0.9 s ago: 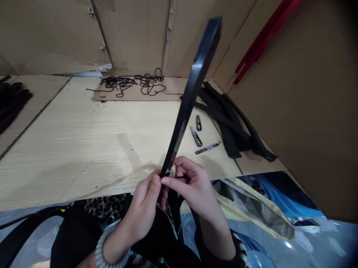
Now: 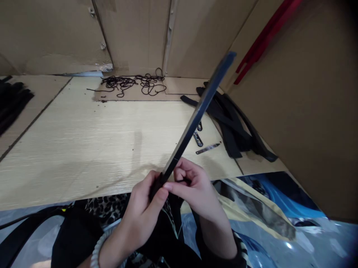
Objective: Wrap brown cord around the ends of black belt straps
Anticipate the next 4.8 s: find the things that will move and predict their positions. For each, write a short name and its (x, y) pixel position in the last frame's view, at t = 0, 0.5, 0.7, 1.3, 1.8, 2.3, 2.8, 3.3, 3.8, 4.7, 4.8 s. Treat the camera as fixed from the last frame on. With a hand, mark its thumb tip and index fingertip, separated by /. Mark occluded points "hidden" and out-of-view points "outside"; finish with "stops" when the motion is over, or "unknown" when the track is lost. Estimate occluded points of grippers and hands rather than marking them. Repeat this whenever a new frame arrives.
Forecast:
black belt strap: (181, 149) (182, 153) (178, 151) (166, 145) (158, 149) (165, 164) (178, 159) (171, 153) (180, 164) (198, 177) (197, 179)
brown cord: (156, 189) (153, 205) (152, 204) (156, 193) (157, 189) (153, 203) (154, 199) (164, 193) (164, 202) (181, 211) (181, 210)
left hand: (164, 184)/(167, 186) (151, 172)/(162, 216) (151, 170)/(165, 216) (151, 172)/(166, 194) (160, 171)/(166, 181) (154, 175)/(165, 205) (157, 173)/(167, 203) (160, 174)/(170, 194) (163, 176)/(175, 200) (177, 186)/(183, 238) (177, 186)/(190, 228)
right hand: (159, 187)/(167, 174) (163, 192)/(182, 200) (164, 189)/(166, 189) (157, 181)/(164, 179) (161, 172)/(165, 178) (158, 184)/(153, 177) (160, 187)/(155, 177) (159, 175)/(170, 177) (161, 174)/(170, 178) (193, 175)/(187, 179) (196, 166)/(193, 178)

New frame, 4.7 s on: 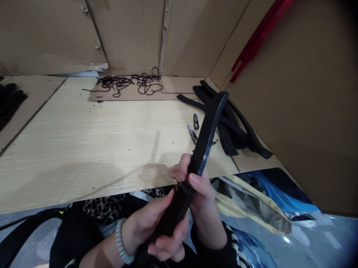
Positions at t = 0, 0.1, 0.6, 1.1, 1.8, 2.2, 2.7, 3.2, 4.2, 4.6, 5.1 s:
black belt strap: (193, 175) (193, 177) (208, 172) (206, 180) (210, 168) (206, 179) (203, 176) (202, 181) (197, 177) (195, 170) (198, 180)
brown cord: (176, 210) (177, 209) (179, 200) (185, 212) (181, 188) (187, 205) (178, 199) (188, 199) (178, 194) (175, 185) (180, 199)
left hand: (173, 185)/(179, 236) (173, 185)/(186, 226) (179, 197)/(184, 221) (191, 263)/(183, 240) (173, 211)/(167, 204) (176, 254)/(165, 240) (174, 231)/(167, 230) (171, 226)/(168, 220) (162, 215)/(157, 211) unknown
right hand: (187, 174)/(183, 177) (190, 164)/(188, 177) (189, 166)/(191, 175) (192, 162)/(193, 163) (211, 147)/(211, 155) (203, 152)/(204, 159) (208, 151)/(207, 155) (205, 149)/(202, 154) (206, 147)/(204, 151) (206, 146)/(206, 154) (203, 149)/(202, 153)

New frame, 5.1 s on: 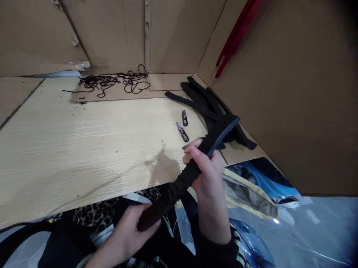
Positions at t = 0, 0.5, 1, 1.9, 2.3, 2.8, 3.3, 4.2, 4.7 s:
black belt strap: (186, 177) (187, 173) (185, 190) (181, 173) (178, 180) (177, 176) (170, 198) (166, 172) (163, 183)
brown cord: (169, 197) (166, 196) (170, 213) (161, 193) (164, 201) (157, 195) (159, 217) (152, 186) (152, 198)
left hand: (155, 222)/(148, 219) (157, 223)/(154, 212) (153, 256)/(145, 251) (150, 229)/(146, 223) (141, 237)/(136, 234) (143, 226)/(141, 220) unknown
right hand: (188, 146)/(187, 150) (186, 150)/(187, 156) (190, 149)/(190, 161) (187, 146)/(189, 152) (186, 144)/(186, 154) (189, 149)/(182, 153) (181, 150)/(180, 158) (180, 148)/(180, 152) (174, 153)/(171, 157)

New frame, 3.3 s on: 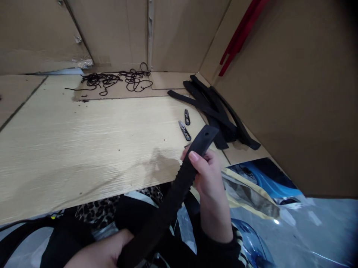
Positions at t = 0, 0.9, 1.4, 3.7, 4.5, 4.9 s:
black belt strap: (173, 197) (169, 171) (166, 182) (171, 161) (158, 164) (146, 170)
brown cord: (162, 216) (155, 184) (155, 196) (142, 193) (141, 196) (133, 210)
right hand: (185, 149)/(183, 157) (184, 147)/(183, 151) (177, 151)/(174, 155) (145, 196)/(143, 181) (152, 183)/(140, 172) (140, 197)/(152, 197)

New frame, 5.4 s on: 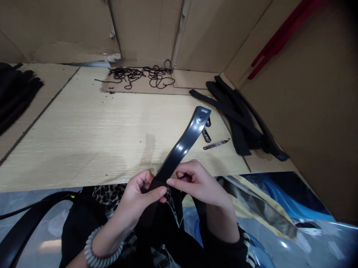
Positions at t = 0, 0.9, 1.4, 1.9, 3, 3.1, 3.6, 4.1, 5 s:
black belt strap: (168, 167) (169, 167) (167, 165) (168, 169) (185, 150) (190, 156) (202, 161) (206, 134) outside
brown cord: (153, 197) (155, 198) (152, 197) (154, 197) (173, 170) (177, 174) (185, 175) (190, 141) outside
left hand: (168, 186)/(154, 189) (161, 175)/(162, 188) (166, 181)/(152, 182) (158, 173)/(158, 187) (179, 148)/(182, 171) (179, 154)/(185, 186) (187, 195)/(181, 191) (162, 164)/(153, 156) outside
right hand: (164, 186)/(170, 189) (164, 185)/(176, 188) (163, 182)/(173, 184) (166, 183)/(176, 187) (182, 149)/(179, 139) (190, 152)/(185, 153) (221, 139)/(209, 149) (245, 88)/(227, 104) unknown

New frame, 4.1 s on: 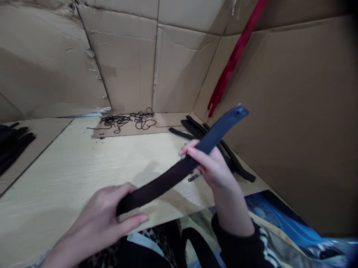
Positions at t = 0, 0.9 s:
black belt strap: (175, 175) (111, 78)
brown cord: (164, 182) (105, 81)
left hand: (145, 207)/(137, 200) (72, 92)/(71, 87)
right hand: (186, 146)/(182, 153) (129, 40)/(135, 58)

